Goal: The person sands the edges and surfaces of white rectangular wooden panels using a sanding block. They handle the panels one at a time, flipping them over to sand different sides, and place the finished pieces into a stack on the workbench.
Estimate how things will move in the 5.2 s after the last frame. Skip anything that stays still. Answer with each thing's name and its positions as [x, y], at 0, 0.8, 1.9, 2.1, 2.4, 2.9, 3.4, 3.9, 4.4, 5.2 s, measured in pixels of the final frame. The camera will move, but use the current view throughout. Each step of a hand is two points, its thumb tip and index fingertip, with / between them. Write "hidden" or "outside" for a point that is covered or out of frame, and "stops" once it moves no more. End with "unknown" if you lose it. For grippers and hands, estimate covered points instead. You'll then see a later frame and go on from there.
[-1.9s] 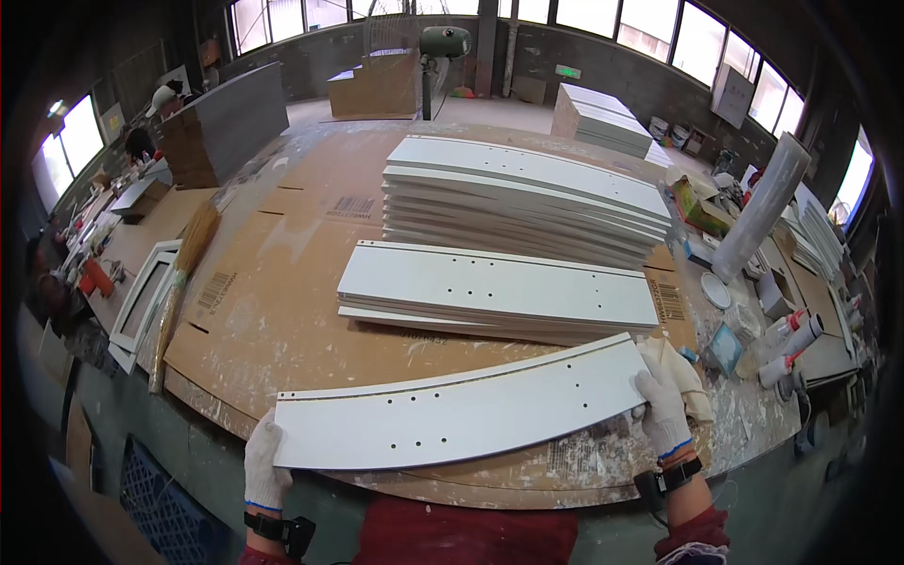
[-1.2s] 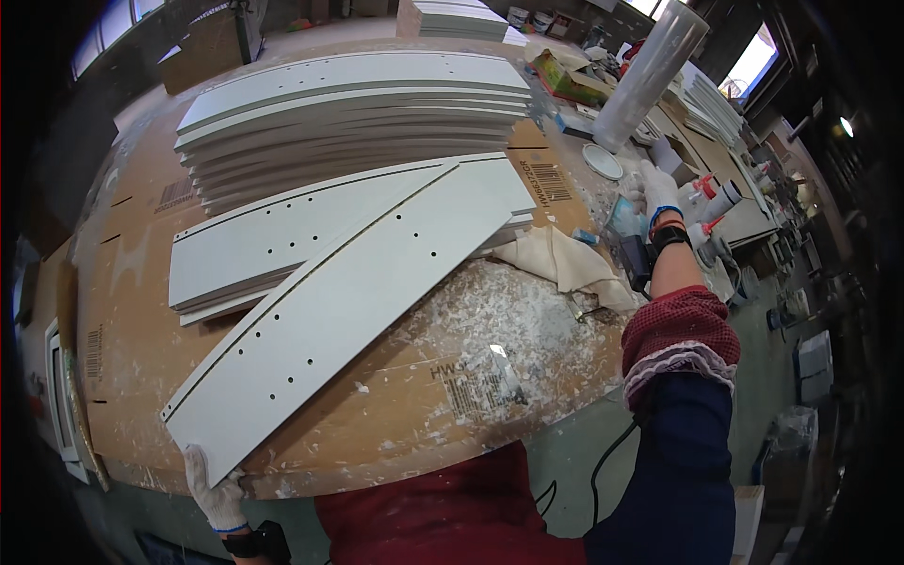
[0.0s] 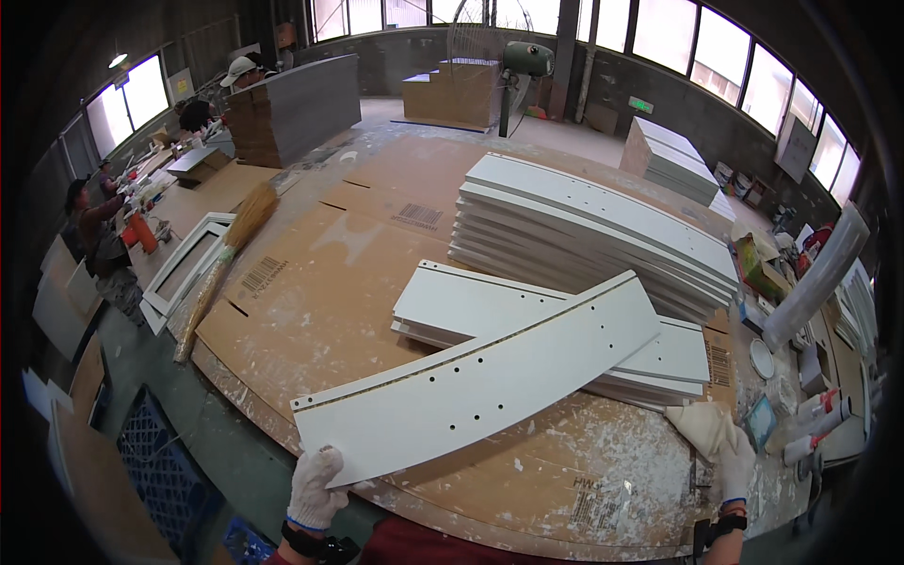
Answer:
white grooved wooden panel: [494, 384] [487, 416] [521, 389] [520, 401] [502, 419] [491, 408] [485, 427] [512, 478] [500, 469] [538, 452]
cream wiping cloth: [703, 427] [655, 326] [409, 397] [359, 468] [594, 296] [435, 442] [697, 326] [624, 347] [623, 338] [696, 329]
left hand: [331, 449]/[346, 434] [368, 476]/[394, 483] [361, 493]/[383, 477] [362, 496]/[379, 483] [361, 509]/[381, 507] [377, 500]/[396, 493] [375, 508]/[389, 491] [403, 489]/[406, 467] [381, 484]/[411, 465] [373, 483]/[395, 473]
right hand: [726, 447]/[733, 428] [723, 308]/[726, 283] [464, 466]/[425, 437] [407, 496]/[390, 464] [600, 351]/[614, 332] [490, 484]/[473, 443] [721, 324]/[706, 320] [646, 393]/[652, 373] [628, 377]/[643, 353] [673, 353]/[678, 335]

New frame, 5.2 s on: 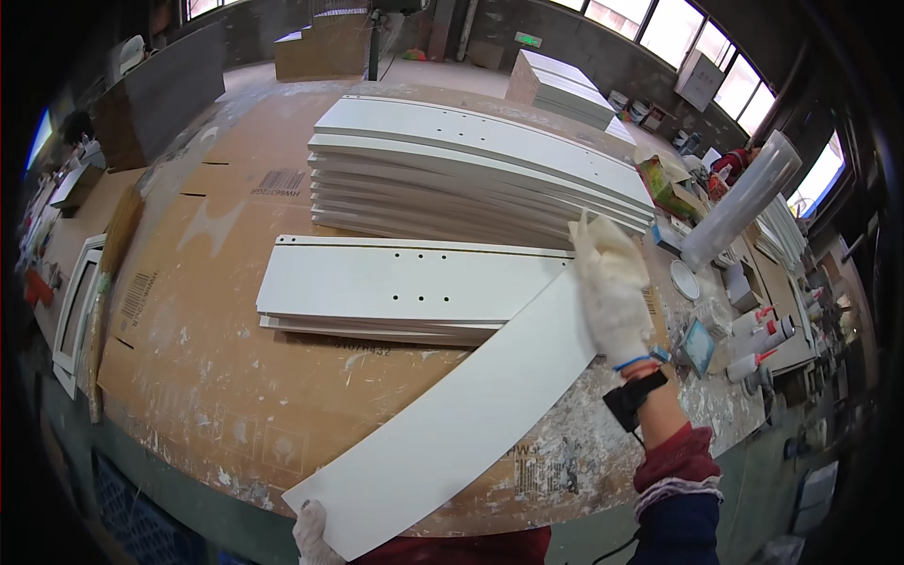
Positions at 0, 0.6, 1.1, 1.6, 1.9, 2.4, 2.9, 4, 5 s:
white grooved wooden panel: [459, 421] [440, 437] [464, 419] [439, 439] [429, 443] [441, 378] [437, 369] [436, 373] [439, 383]
cream wiping cloth: [607, 257] [533, 281] [358, 430] [340, 514] [576, 282] [551, 391] [564, 420] stops
blue square plastic lid: [696, 346] [696, 346] [696, 346] [696, 346] [696, 346] [696, 346] [696, 346] [697, 389] [697, 383]
left hand: [302, 500]/[321, 482] [292, 497]/[322, 471] [270, 499]/[322, 456] [295, 504]/[329, 466] [290, 493]/[329, 463] [249, 472]/[266, 450] [242, 474]/[255, 459] [238, 475]/[248, 460] [247, 476]/[258, 454]
right hand: [585, 289]/[588, 268] [523, 330]/[528, 302] [391, 474]/[369, 447] [349, 553]/[320, 532] [561, 330]/[572, 305] [549, 450]/[563, 409] [718, 372]/[712, 376] [705, 411]/[705, 407] [624, 389]/[632, 365]

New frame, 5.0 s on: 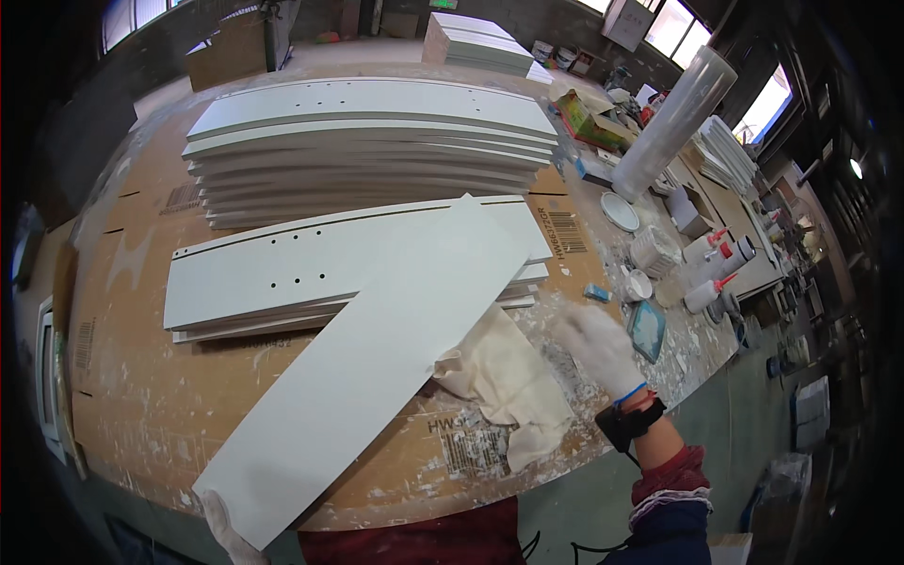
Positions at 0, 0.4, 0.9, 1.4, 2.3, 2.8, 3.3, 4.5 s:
white grooved wooden panel: [367, 364] [366, 367] [376, 367] [380, 361] [380, 358] [381, 364] [382, 364] [388, 374]
cream wiping cloth: [506, 384] [464, 411] [483, 411] stops
small blue sanding block: [597, 292] [597, 292] [602, 296] [654, 285] [655, 277] [661, 321] [574, 263] [492, 172]
right hand: [561, 342]/[566, 314] [517, 433]/[502, 409] [608, 308]/[611, 287] [666, 287]/[665, 281] [662, 280]/[662, 268] [666, 328]/[670, 324] [580, 267]/[584, 242] [482, 180]/[488, 160]

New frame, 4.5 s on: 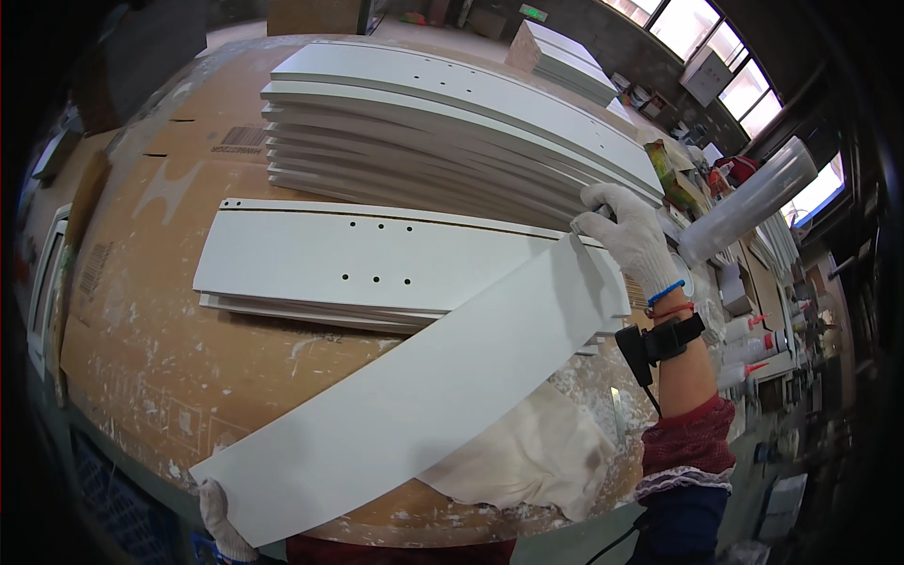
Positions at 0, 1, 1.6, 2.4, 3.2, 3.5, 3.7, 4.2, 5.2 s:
white grooved wooden panel: [431, 388] [426, 394] [384, 426] [370, 470] [356, 431] [361, 422] [367, 400] [375, 386] [378, 379]
small blue sanding block: [599, 215] [595, 218] [551, 474] [473, 470] [496, 485] [478, 483] [505, 461] [593, 284] [571, 247]
left hand: [205, 482]/[221, 448] [209, 481]/[223, 443] [198, 466]/[236, 436] [263, 513]/[243, 498] [282, 546]/[284, 503] [281, 539]/[282, 504] [273, 534]/[280, 498] [263, 532]/[272, 504] [257, 534]/[269, 506]
right hand: [590, 221]/[596, 201] [587, 220]/[596, 203] [572, 444]/[547, 453] [473, 445]/[460, 453] [520, 479]/[501, 460] [497, 482]/[482, 448] [523, 457]/[511, 427] [601, 287]/[607, 261] [575, 247]/[584, 217]

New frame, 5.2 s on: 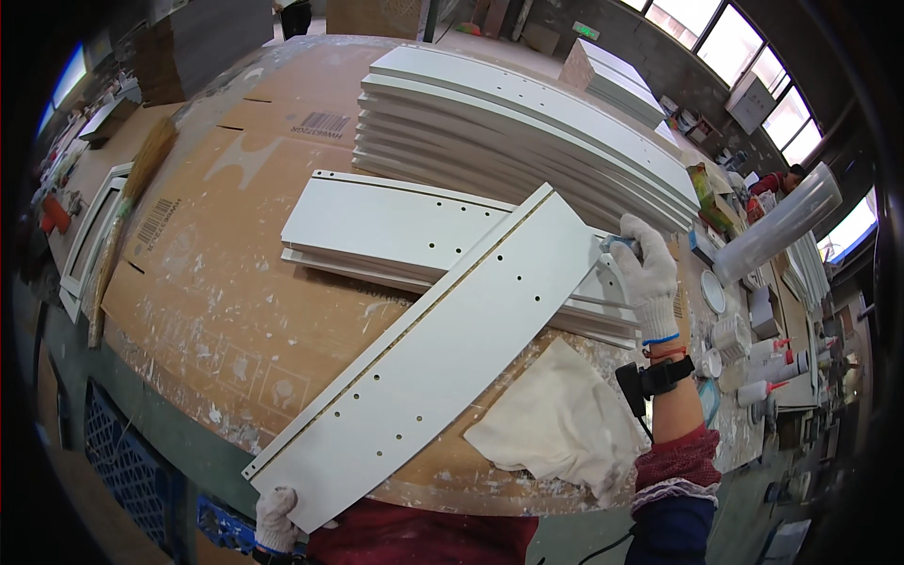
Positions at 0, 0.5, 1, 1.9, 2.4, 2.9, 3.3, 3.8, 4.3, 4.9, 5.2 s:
white grooved wooden panel: [431, 353] [427, 352] [425, 352] [417, 342] [409, 341] [407, 343] [410, 346] [430, 356] [438, 365] stops
small blue sanding block: [616, 244] [613, 239] [620, 240] [728, 373] [712, 357] [734, 381] [717, 395] [701, 311] [621, 266] stops
left hand: [285, 490]/[301, 467] [283, 493]/[302, 471] [278, 487]/[298, 470] [268, 488]/[283, 484] [267, 489]/[278, 484] [264, 487]/[281, 484] [268, 490]/[276, 479] [280, 493]/[289, 483] stops
right hand: [619, 244]/[628, 220] [620, 242]/[630, 217] [621, 245]/[630, 222] [728, 374]/[740, 362] [712, 364]/[728, 343] [742, 382]/[744, 376] [716, 400]/[731, 392] [711, 311]/[719, 292] [624, 274]/[641, 237] stops

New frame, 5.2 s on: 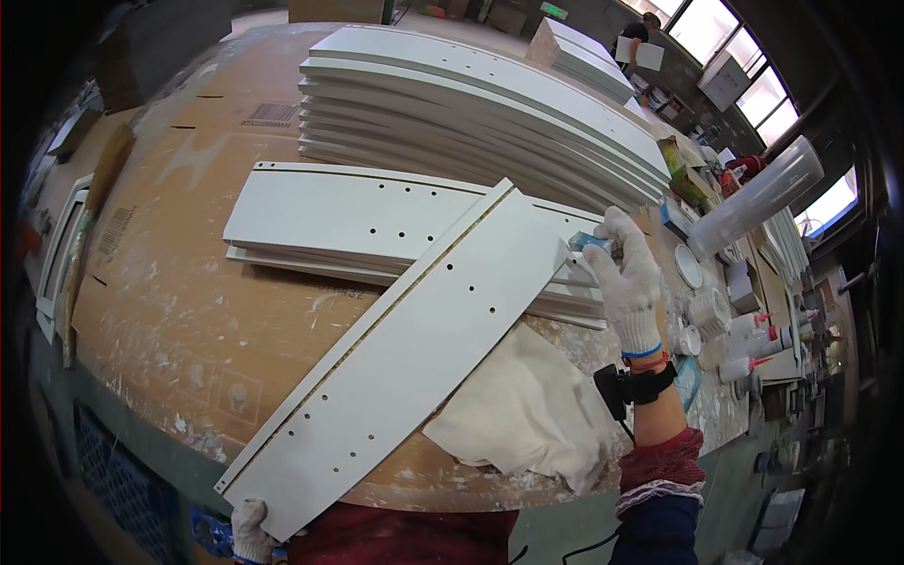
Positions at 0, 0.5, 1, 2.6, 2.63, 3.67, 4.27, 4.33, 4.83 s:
white grooved wooden panel: [403, 353] [406, 356] [399, 371] [352, 415] [351, 417] [179, 443] [142, 296] [154, 286] [155, 254]
small blue sanding block: [588, 243] [584, 222] [526, 165] [249, 439] [237, 445] [567, 332] [633, 364] [650, 365] [644, 376]
left hand: [250, 501]/[269, 486] [257, 503]/[276, 482] [265, 508]/[275, 482] [225, 479]/[279, 448] [222, 479]/[277, 448] outside/[160, 535] [103, 416]/[116, 400] [106, 410]/[122, 401] [125, 343]/[138, 339]
right hand: [593, 253]/[607, 218] [588, 230]/[601, 196] [525, 164]/[535, 132] [266, 452]/[229, 397] [253, 459]/[216, 405] [604, 343]/[594, 271] [649, 368]/[650, 335] [659, 370]/[659, 343] [649, 379]/[656, 368]

